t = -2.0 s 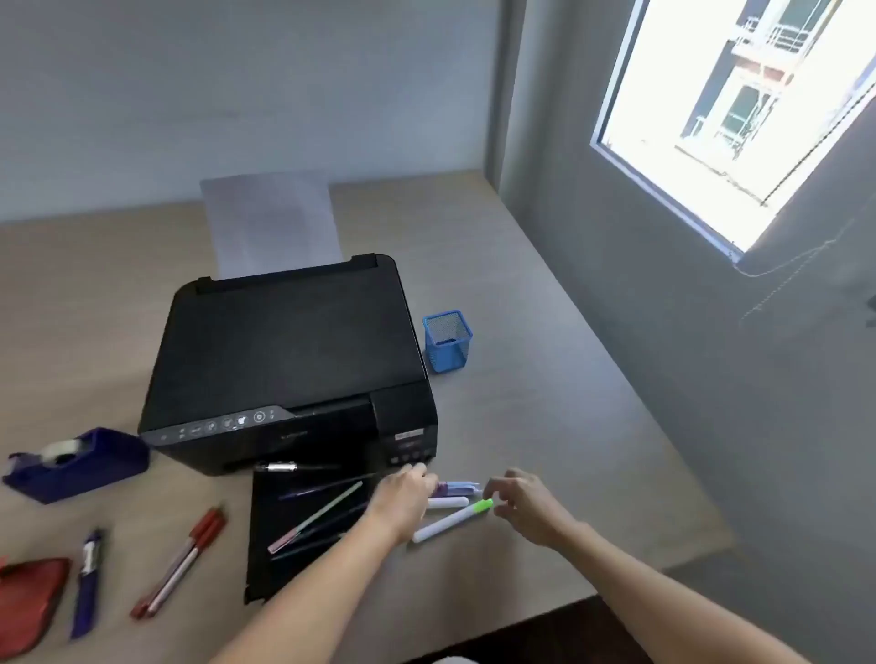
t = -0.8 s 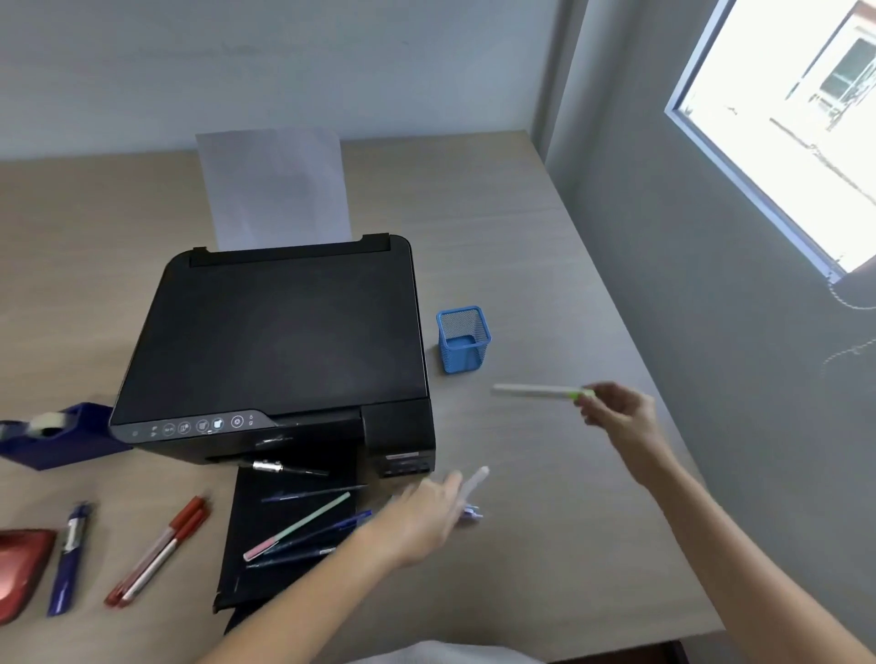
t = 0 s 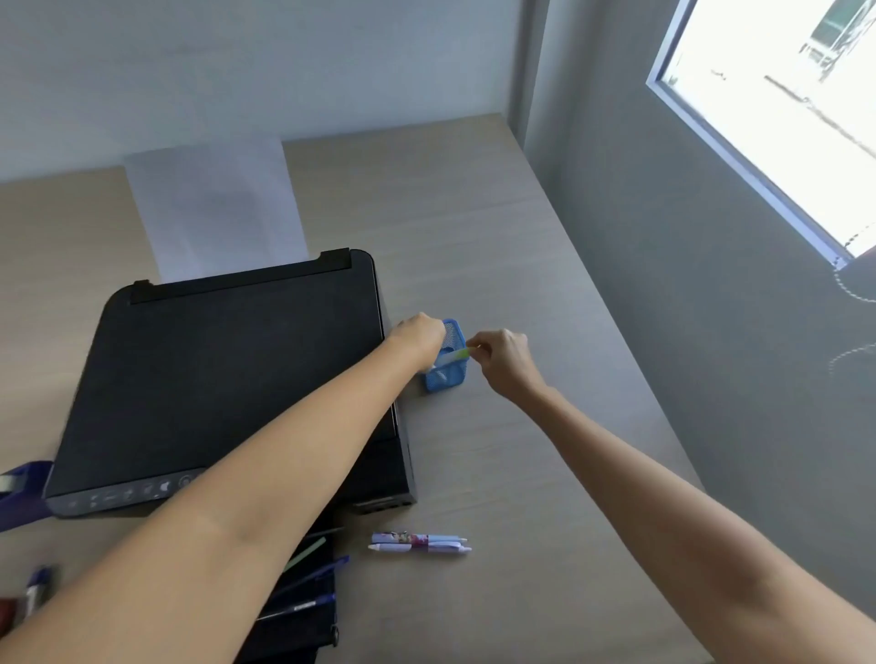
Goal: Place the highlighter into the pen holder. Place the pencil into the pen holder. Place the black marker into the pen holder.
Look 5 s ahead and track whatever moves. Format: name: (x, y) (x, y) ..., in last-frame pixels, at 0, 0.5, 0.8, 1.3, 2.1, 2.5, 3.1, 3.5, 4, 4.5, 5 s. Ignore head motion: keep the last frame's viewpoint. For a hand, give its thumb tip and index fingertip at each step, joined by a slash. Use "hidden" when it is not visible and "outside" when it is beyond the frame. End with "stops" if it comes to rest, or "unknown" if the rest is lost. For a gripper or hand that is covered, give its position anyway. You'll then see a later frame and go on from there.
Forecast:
patterned light blue mechanical pencil: (419, 538) (419, 538) (419, 548) (508, 386) (458, 351) (458, 351) (458, 351) (458, 351) (458, 351) hidden hidden
lavender mechanical pencil: (419, 548) (419, 548) (426, 577) (413, 381) (421, 353) stops
black marker: (251, 517) (251, 517) (251, 517) hidden hidden hidden (248, 516) (265, 518) (307, 533) (441, 359) (459, 341)
green pencil and dark blue pen bunch: (307, 552) (307, 552) (307, 552) (307, 552) (307, 552) (307, 552) (307, 552) (296, 560) (290, 537) (257, 532) (417, 327)
left hand: (429, 366)/(428, 347) (403, 557)/(401, 546) (380, 646)/(372, 604) (399, 378)/(393, 373) (413, 345)/(418, 319) (218, 556)/(221, 561) (201, 589)/(211, 576) (245, 584)/(236, 556) (229, 581)/(243, 550) (216, 552)/(200, 578) (388, 316)/(397, 318)
right hand: (477, 349)/(470, 347) (465, 528)/(464, 525) (455, 539)/(454, 540) (545, 402)/(547, 407) (480, 356)/(473, 342) (402, 544)/(400, 549) (292, 523)/(293, 514) (295, 529)/(310, 522) (340, 562)/(344, 558) (478, 398)/(472, 400) (476, 335)/(477, 327)

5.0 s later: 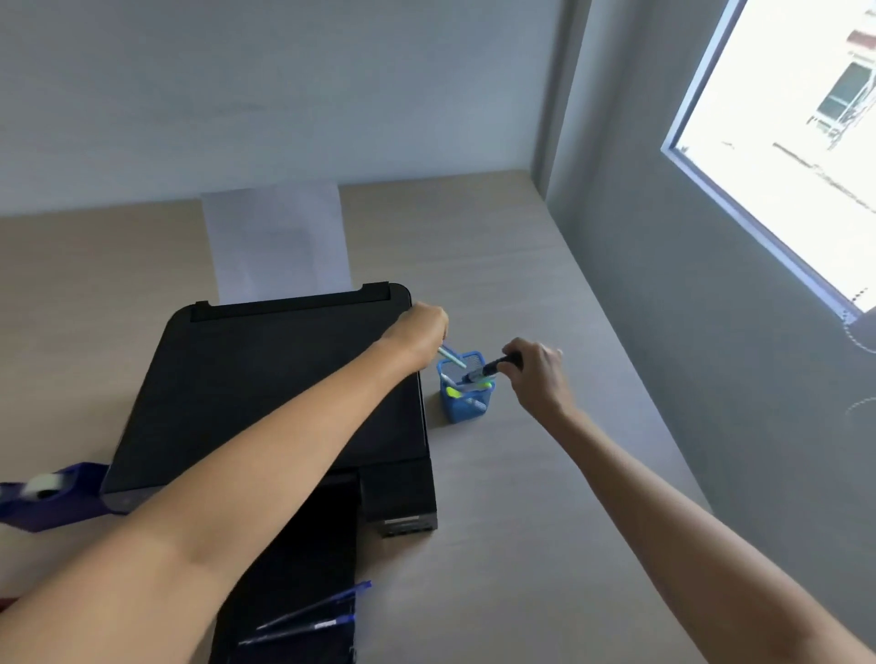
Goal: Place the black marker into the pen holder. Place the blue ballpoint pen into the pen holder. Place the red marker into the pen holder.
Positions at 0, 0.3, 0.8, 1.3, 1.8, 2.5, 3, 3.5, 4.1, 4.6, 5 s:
blue ballpoint pen: (315, 605) (315, 605) (315, 605) (330, 596) (429, 569) (491, 352) (476, 366) (334, 402) hidden hidden hidden
blue ballpoint pen with white label: (297, 631) (297, 631) (297, 631) (315, 614) (306, 612) (442, 361) (457, 380) hidden hidden hidden hidden
red marker: (143, 632) (143, 632) (143, 632) (143, 632) (143, 632) (143, 632) (143, 632) (143, 632) (145, 645) (83, 622) (392, 401)
blue and red marker pair: (57, 638) (57, 638) (57, 638) (57, 638) (57, 638) (57, 638) (57, 638) (57, 638) (117, 595) (84, 596) (128, 456)
left hand: (426, 342)/(434, 344) (438, 353)/(450, 351) (388, 431)/(392, 421) outside/(278, 650) outside/(271, 639) (430, 350)/(424, 350) (436, 346)/(461, 332) (87, 577)/(81, 548) (133, 605)/(140, 587) (89, 614)/(100, 588) (162, 467)/(175, 445)
right hand: (506, 364)/(506, 357) (496, 371)/(491, 369) (476, 492)/(469, 488) (365, 593)/(351, 583) (480, 578)/(467, 585) (526, 354)/(529, 356) (501, 356)/(486, 336) (157, 544)/(143, 528) (161, 614)/(162, 620) (89, 600)/(80, 550) (417, 381)/(426, 375)

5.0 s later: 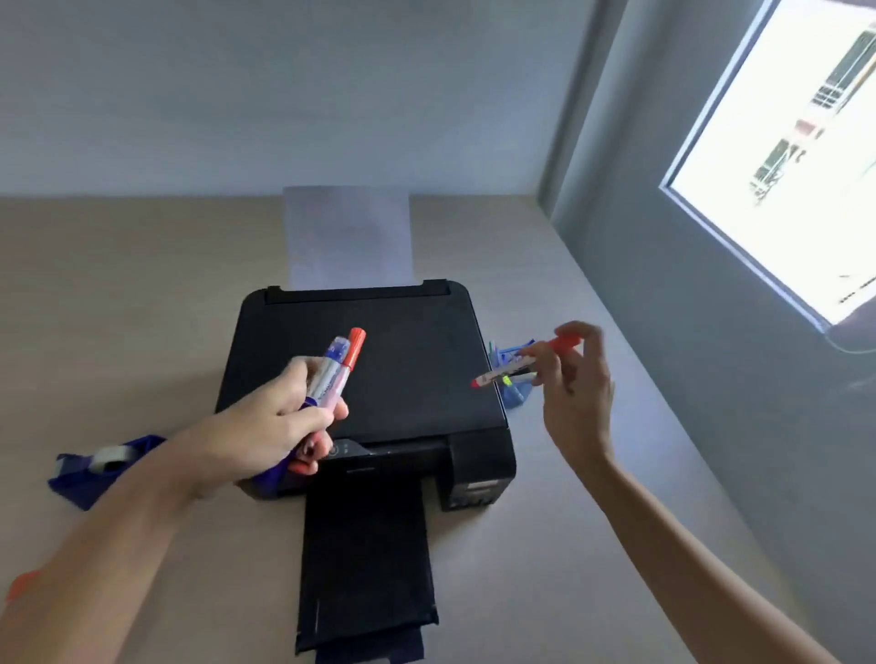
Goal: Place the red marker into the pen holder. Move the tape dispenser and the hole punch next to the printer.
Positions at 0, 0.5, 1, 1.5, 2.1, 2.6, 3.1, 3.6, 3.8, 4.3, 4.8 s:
red marker: (526, 361) (565, 338) (537, 362) stops
blue and red marker pair: (322, 393) (534, 344) (527, 360) (518, 367) (527, 362) stops
blue tape dispenser: (103, 471) (103, 471) (103, 471) (103, 471) (103, 471) (103, 471) (119, 472) (70, 427) (112, 328) (558, 265) (619, 360)
red hole punch: (22, 586) (22, 586) (22, 586) (22, 586) (22, 586) (22, 586) (58, 616) outside (24, 511) (514, 398) (551, 438)
left hand: (326, 412)/(340, 392) (514, 357)/(514, 354) (520, 363)/(510, 353) (519, 359)/(510, 356) (490, 300)/(484, 286) (113, 464)/(118, 463) (47, 606)/(18, 597) outside outside/(20, 498) (537, 411)/(523, 379) (570, 453)/(553, 424)
right hand: (546, 346)/(554, 340) (581, 326)/(576, 328) (548, 356)/(541, 348) (544, 353)/(530, 339) (531, 305)/(521, 294) (214, 367)/(211, 352) (136, 490)/(146, 449) (74, 434)/(96, 401) (126, 335)/(154, 304) (570, 271)/(598, 261) (626, 366)/(647, 366)

